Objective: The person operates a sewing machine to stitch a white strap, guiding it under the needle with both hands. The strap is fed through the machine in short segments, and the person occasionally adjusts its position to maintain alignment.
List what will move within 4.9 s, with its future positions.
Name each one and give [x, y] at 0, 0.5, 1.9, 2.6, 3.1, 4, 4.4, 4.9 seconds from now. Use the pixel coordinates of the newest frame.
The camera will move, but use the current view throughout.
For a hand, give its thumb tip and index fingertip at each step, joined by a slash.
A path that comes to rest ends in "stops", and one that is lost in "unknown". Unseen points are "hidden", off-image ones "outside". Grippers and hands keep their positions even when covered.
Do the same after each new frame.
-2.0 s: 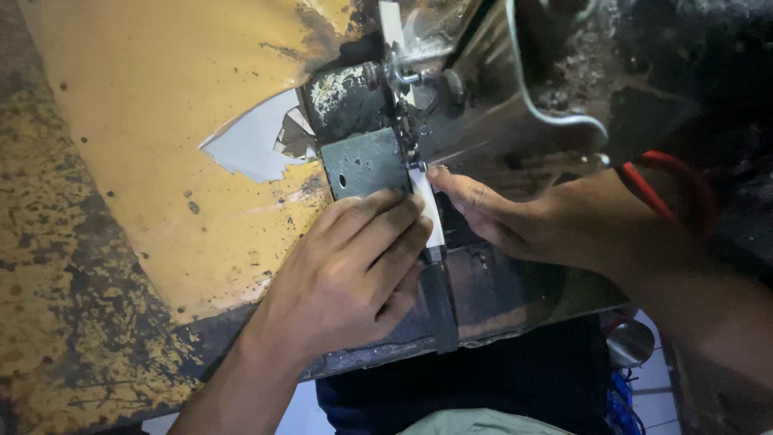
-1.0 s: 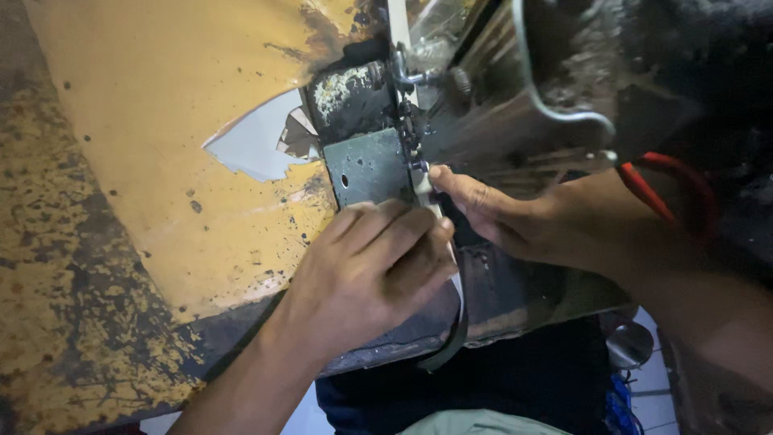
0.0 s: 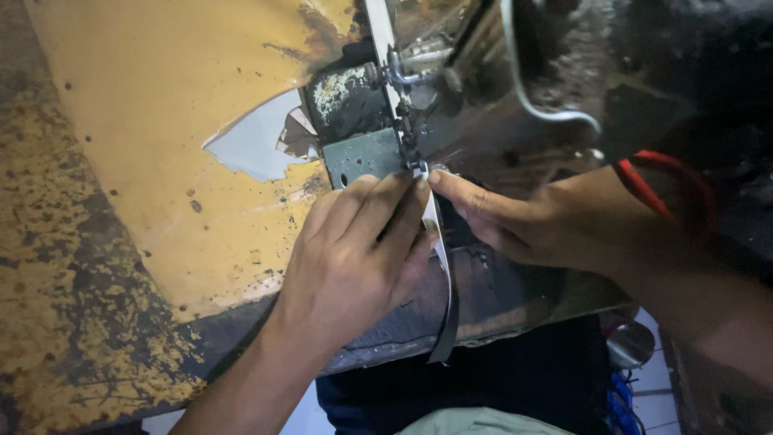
left hand: [429, 239]/[420, 188] [431, 250]/[426, 206] [430, 248]/[423, 203] [427, 248]/[422, 203] [425, 251]/[421, 204] [444, 280]/[429, 233] [447, 274]/[420, 211] [443, 264]/[419, 203]

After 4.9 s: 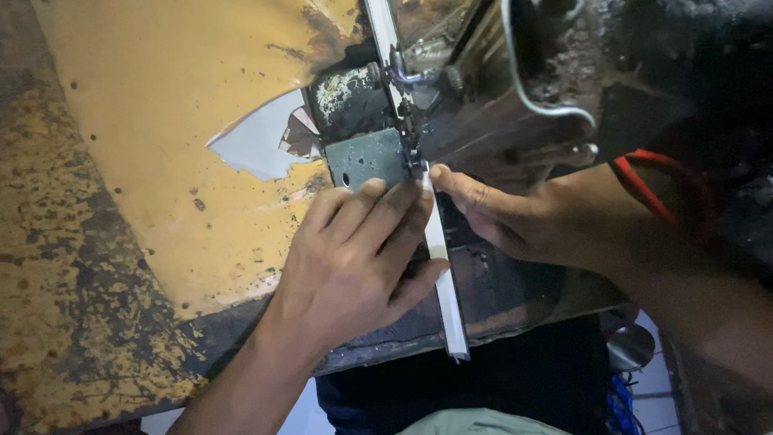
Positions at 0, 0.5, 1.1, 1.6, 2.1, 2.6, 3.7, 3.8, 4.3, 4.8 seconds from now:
white strap with black backing: [431, 199] [432, 197] [429, 195] [430, 195] [429, 192] [429, 190] [427, 183] [427, 181] [431, 183] [435, 193]
left hand: [446, 261]/[423, 200] [443, 273]/[422, 212] [430, 256]/[420, 206] [418, 258]/[425, 206] [412, 267]/[426, 213] [417, 258]/[427, 238] [419, 241]/[435, 206] [420, 237]/[437, 202] [439, 240]/[451, 188] [440, 239]/[428, 199]
right hand: [469, 213]/[441, 181] [478, 213]/[444, 178] [476, 213]/[440, 175] [475, 214]/[440, 177] [470, 211]/[437, 176] [471, 208]/[439, 174] [473, 213]/[433, 173] [471, 208]/[437, 171] [475, 196]/[454, 171] [476, 210]/[445, 177]

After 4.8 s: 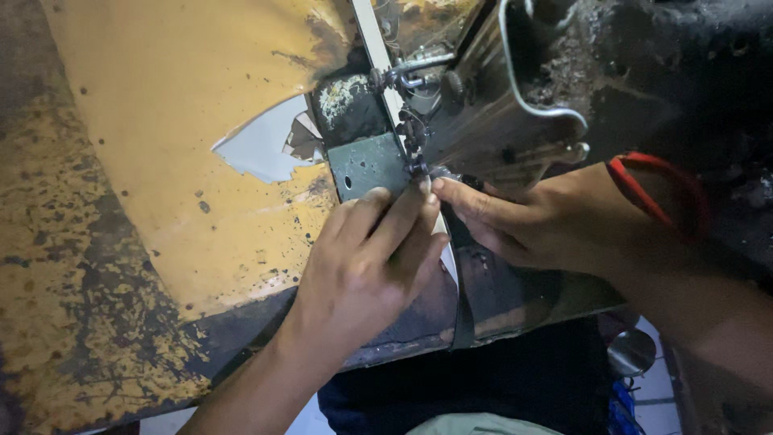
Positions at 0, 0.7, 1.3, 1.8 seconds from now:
left hand: [438, 244]/[427, 205] [428, 229]/[425, 186] [434, 247]/[431, 215] [415, 243]/[411, 217]
right hand: [474, 217]/[443, 184] [467, 219]/[440, 180] [470, 214]/[438, 181] [463, 208]/[429, 174]

